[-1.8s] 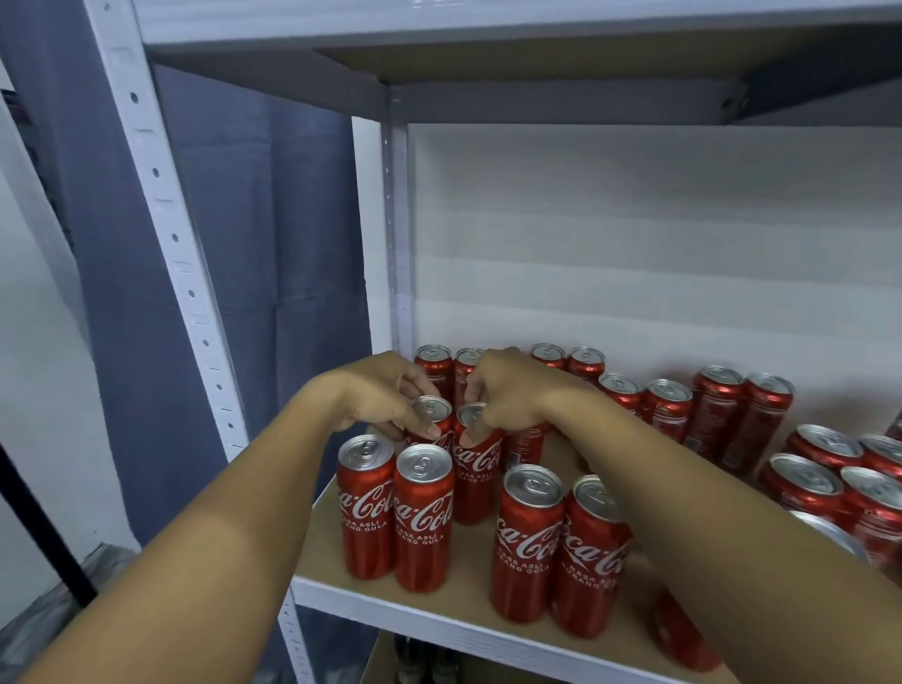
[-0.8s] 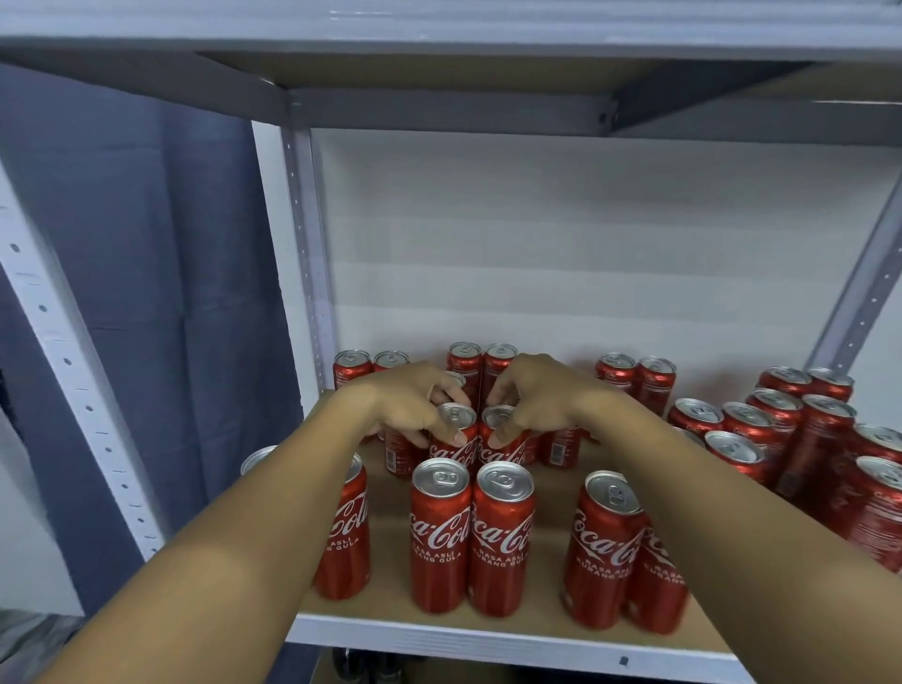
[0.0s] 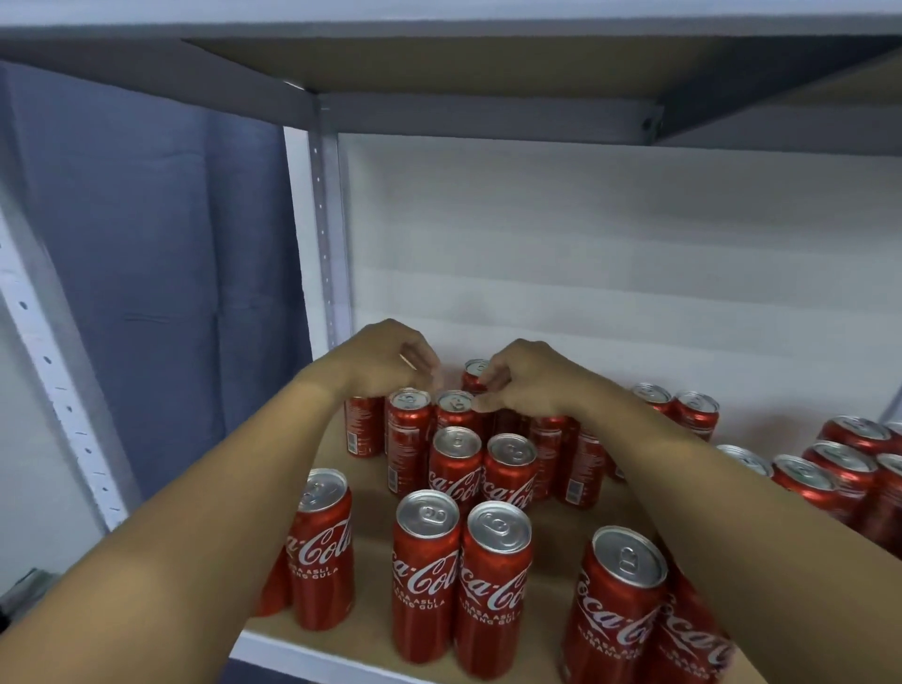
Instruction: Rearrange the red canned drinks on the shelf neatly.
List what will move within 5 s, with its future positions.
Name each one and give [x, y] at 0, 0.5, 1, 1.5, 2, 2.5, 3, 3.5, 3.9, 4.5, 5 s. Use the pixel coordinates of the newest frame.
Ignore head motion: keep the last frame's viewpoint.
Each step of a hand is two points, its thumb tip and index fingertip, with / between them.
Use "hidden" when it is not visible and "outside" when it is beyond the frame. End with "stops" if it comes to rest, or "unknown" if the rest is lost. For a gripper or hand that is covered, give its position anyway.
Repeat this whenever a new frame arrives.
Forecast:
red Coca-Cola can: [407, 440] [399, 439] [384, 438] [375, 439] [373, 440] [367, 436] [363, 432] [319, 430] [284, 436] [269, 437] [264, 433]
red Coca-Cola can: [455, 410] [451, 414] [443, 421] [432, 429] [433, 433] [426, 437] [421, 440] [382, 452] [357, 445] [356, 442] [347, 442]
left hand: [434, 384]/[438, 366] [416, 415]/[414, 396] [408, 417]/[410, 398] [401, 419]/[404, 399] [402, 419]/[399, 402] [394, 416]/[398, 393] [389, 418]/[401, 392] [348, 428]/[357, 405] [315, 444]/[328, 419] [324, 443]/[329, 413] [323, 435]/[323, 405]
right hand: [472, 405]/[479, 385] [436, 420]/[464, 405] [432, 420]/[454, 402] [425, 421]/[445, 402] [421, 418]/[437, 392] [412, 421]/[430, 392] [409, 423]/[425, 401] [371, 436]/[388, 412] [346, 446]/[361, 422] [343, 453]/[366, 421] [335, 453]/[356, 419]

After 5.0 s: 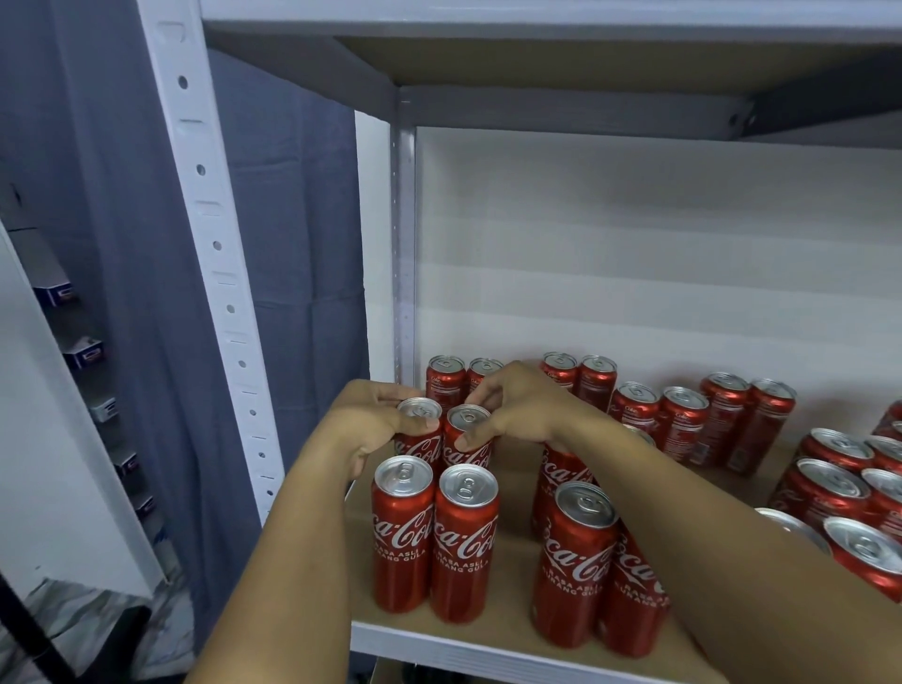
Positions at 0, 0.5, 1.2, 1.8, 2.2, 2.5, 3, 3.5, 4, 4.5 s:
red Coca-Cola can: [561, 471] [561, 471] [561, 471] [561, 471] [562, 457] [562, 453] [560, 451] [563, 451] [564, 435] [564, 435]
red Coca-Cola can: [619, 466] [619, 466] [619, 466] [619, 466] [619, 461] [618, 456] [617, 455] [620, 456] [630, 447] [641, 438]
red Coca-Cola can: [468, 437] [469, 437] [473, 435] [503, 460] stops
left hand: [439, 432]/[427, 401] [443, 431]/[429, 403] [442, 429]/[430, 400] [551, 407]/[544, 369] [587, 479]/[589, 430] [587, 471]/[591, 427] [586, 458]/[588, 420] [592, 459]/[591, 405] [781, 459]/[773, 427] [882, 515]/[818, 466]
right hand: [457, 449]/[464, 414] [457, 445]/[465, 409] [463, 443]/[469, 411] [576, 426]/[570, 388] [644, 486]/[615, 434] [635, 473]/[615, 428] [629, 467]/[609, 423] [623, 457]/[611, 405] [791, 471]/[787, 436] [892, 494]/outside

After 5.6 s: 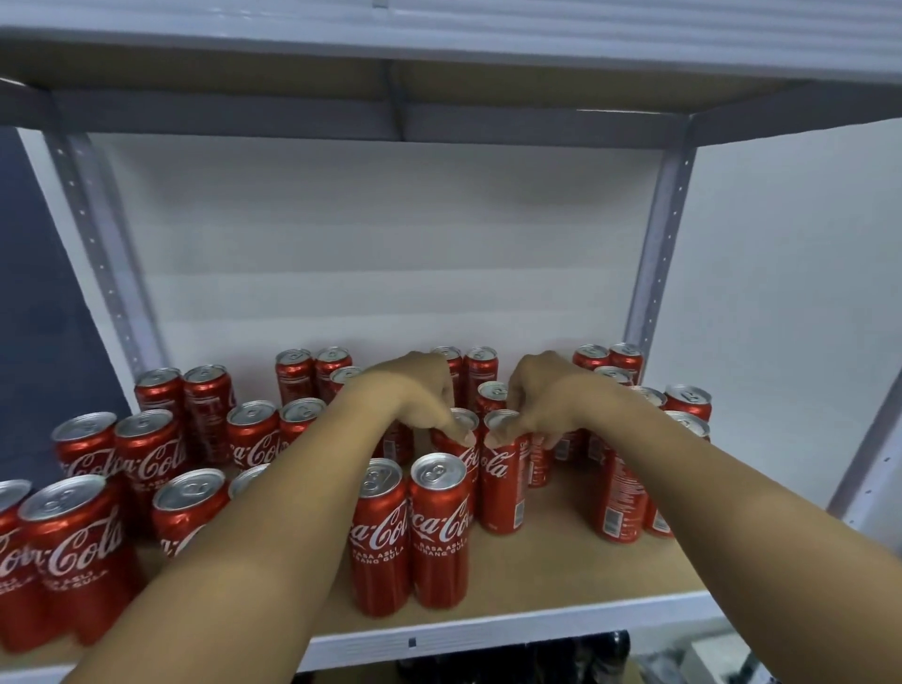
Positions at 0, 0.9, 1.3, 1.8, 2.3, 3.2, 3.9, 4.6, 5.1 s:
red Coca-Cola can: [454, 437] [454, 439] [454, 438] [422, 436] [393, 434] [388, 432] [390, 420] stops
red Coca-Cola can: [503, 472] [500, 470] [500, 469] [474, 460] [439, 430] [431, 426] [436, 418] stops
left hand: [475, 444]/[443, 420] [467, 440]/[463, 406] [464, 447]/[468, 407] [433, 446]/[437, 408] [396, 431]/[407, 398] [393, 422]/[403, 386] [398, 434]/[402, 414] [368, 519]/[401, 474] [373, 520]/[406, 464]
right hand: [491, 446]/[521, 423] [491, 443]/[507, 419] [495, 452]/[502, 420] [463, 448]/[463, 417] [426, 428]/[439, 412] [420, 424]/[427, 407] [417, 429]/[418, 409] [437, 516]/[417, 470] [431, 515]/[413, 453]

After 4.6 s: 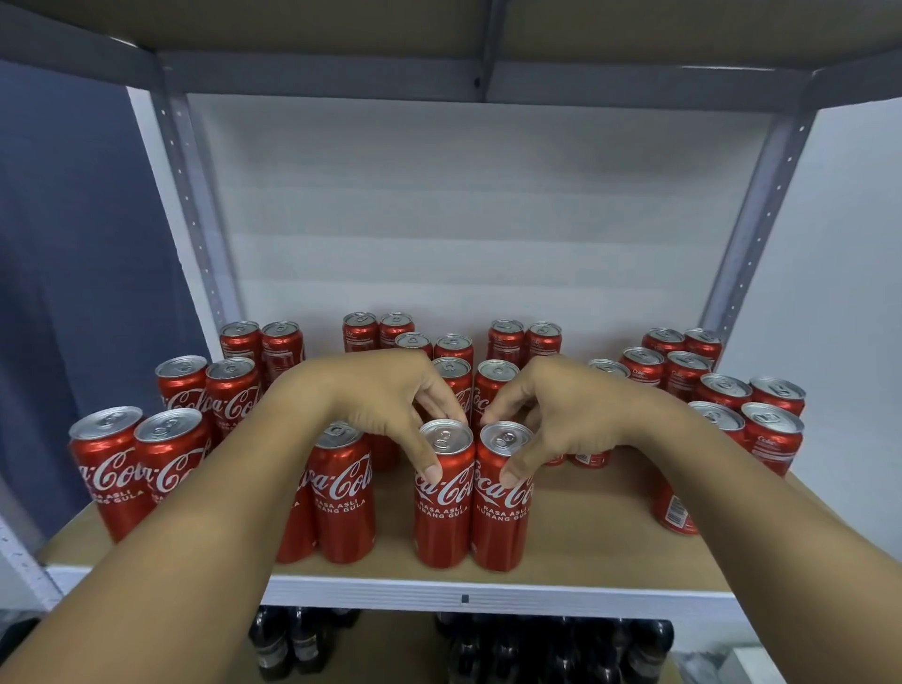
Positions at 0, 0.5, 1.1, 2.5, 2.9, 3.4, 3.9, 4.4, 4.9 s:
red Coca-Cola can: [444, 494] [444, 491] [469, 535] stops
red Coca-Cola can: [502, 496] [502, 497] [558, 524] stops
red Coca-Cola can: [676, 503] [676, 503] [676, 503] [689, 482] [673, 481] [667, 481] [645, 499] [600, 499] [610, 500]
red Coca-Cola can: [769, 437] [769, 437] [769, 437] [747, 472] [735, 477] [728, 478] [710, 496] [664, 499] [671, 498]
left hand: [436, 475]/[467, 437] [441, 477]/[472, 428] [638, 428]/[635, 398] [732, 461]/[720, 416] [691, 460]/[703, 409] [713, 464]/[697, 424] [684, 482]/[679, 451] [634, 484]/[637, 443] [647, 473]/[643, 439]
right hand: [504, 481]/[483, 435] [498, 479]/[479, 418] [681, 450]/[672, 414] [764, 455]/[736, 414] [770, 455]/[725, 407] [747, 462]/[709, 408] [731, 474]/[695, 429] [684, 479]/[650, 430] [697, 479]/[659, 431]

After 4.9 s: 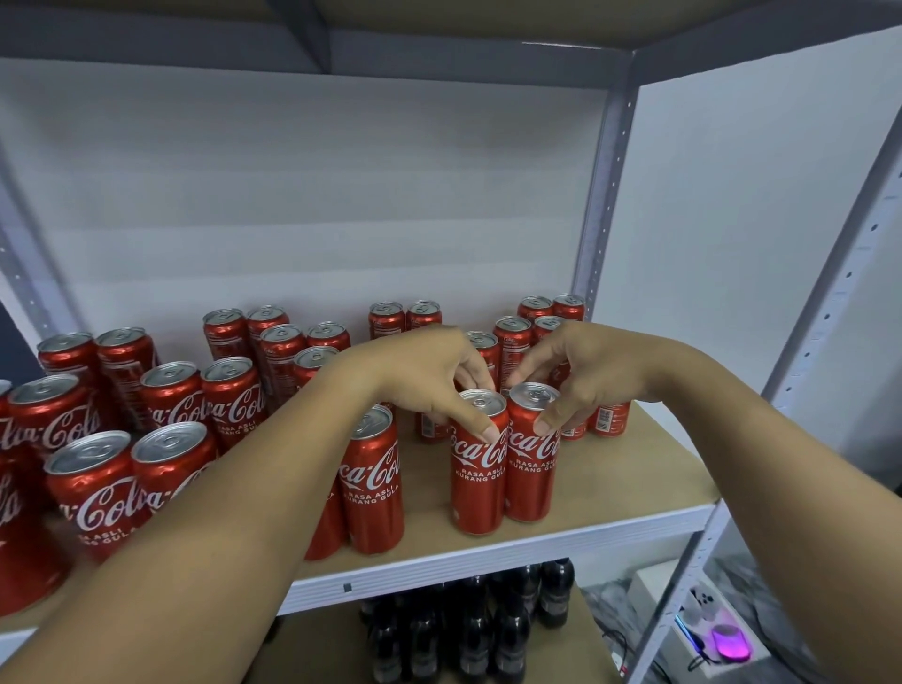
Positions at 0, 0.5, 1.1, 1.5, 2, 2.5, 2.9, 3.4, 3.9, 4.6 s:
red Coca-Cola can: [572, 426] [572, 426] [572, 426] [580, 384] [584, 389] [586, 395] [585, 398] [577, 400] [578, 400] [593, 412]
red Coca-Cola can: [609, 417] [609, 417] [609, 417] [614, 384] [621, 390] [624, 391] [626, 393] [621, 390] [623, 387] [649, 397]
left hand: [495, 433]/[498, 402] [499, 443]/[500, 405] [559, 350]/[543, 348] [603, 345]/[572, 335] [592, 367]/[600, 341] [603, 373]/[599, 347] [596, 376]/[599, 357] [582, 371]/[583, 347] [604, 380]/[593, 356] [614, 393]/[610, 369]
right hand: [542, 431]/[512, 392] [547, 432]/[514, 392] [595, 383]/[578, 349] [621, 356]/[615, 318] [641, 372]/[609, 346] [634, 374]/[611, 347] [645, 375]/[612, 350] [633, 373]/[601, 338] [621, 375]/[597, 339] [644, 391]/[613, 360]

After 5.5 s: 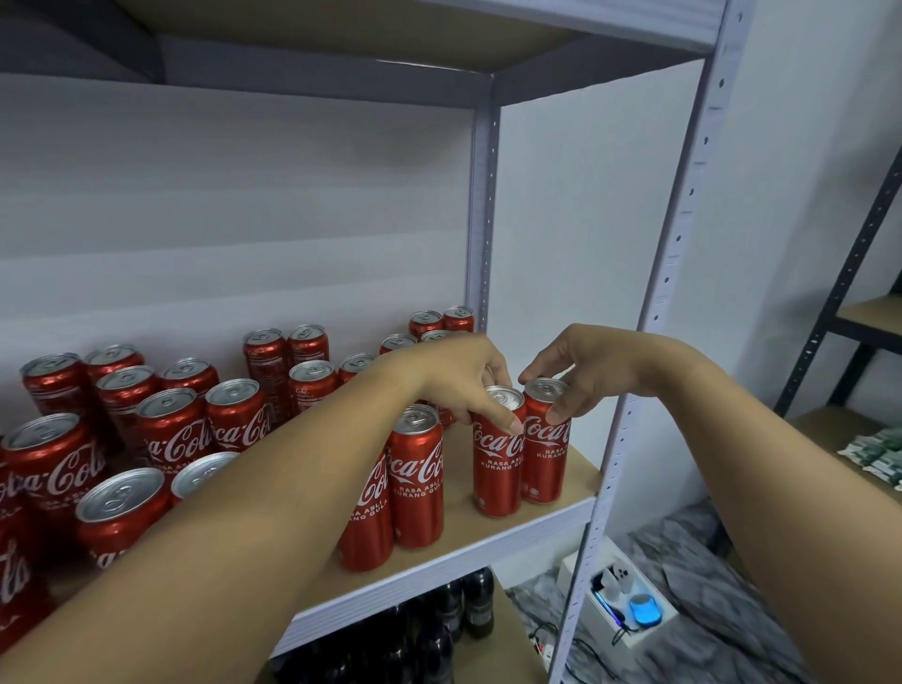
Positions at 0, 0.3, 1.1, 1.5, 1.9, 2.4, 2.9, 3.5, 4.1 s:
red Coca-Cola can: [544, 441] [544, 441] [524, 485] stops
red Coca-Cola can: [375, 401] [375, 401] [375, 401] [313, 419] [310, 417] [313, 417] [314, 420] [320, 413] [326, 411]
red Coca-Cola can: [407, 393] [407, 393] [407, 393] [367, 399] [368, 399] [370, 400] [371, 399] [375, 396] [380, 397]
left hand: [518, 429]/[510, 401] [520, 432]/[514, 401] [375, 354]/[372, 338] [336, 382]/[319, 356] [333, 383]/[322, 348] [337, 382]/[317, 360] [333, 385]/[318, 365] [319, 400]/[334, 363] [335, 399]/[337, 361]
right hand: [554, 422]/[525, 391] [553, 422]/[523, 390] [418, 370]/[413, 347] [347, 378]/[354, 345] [351, 379]/[347, 347] [343, 381]/[348, 348] [350, 382]/[351, 360] [372, 388]/[340, 365] [367, 390]/[352, 366]

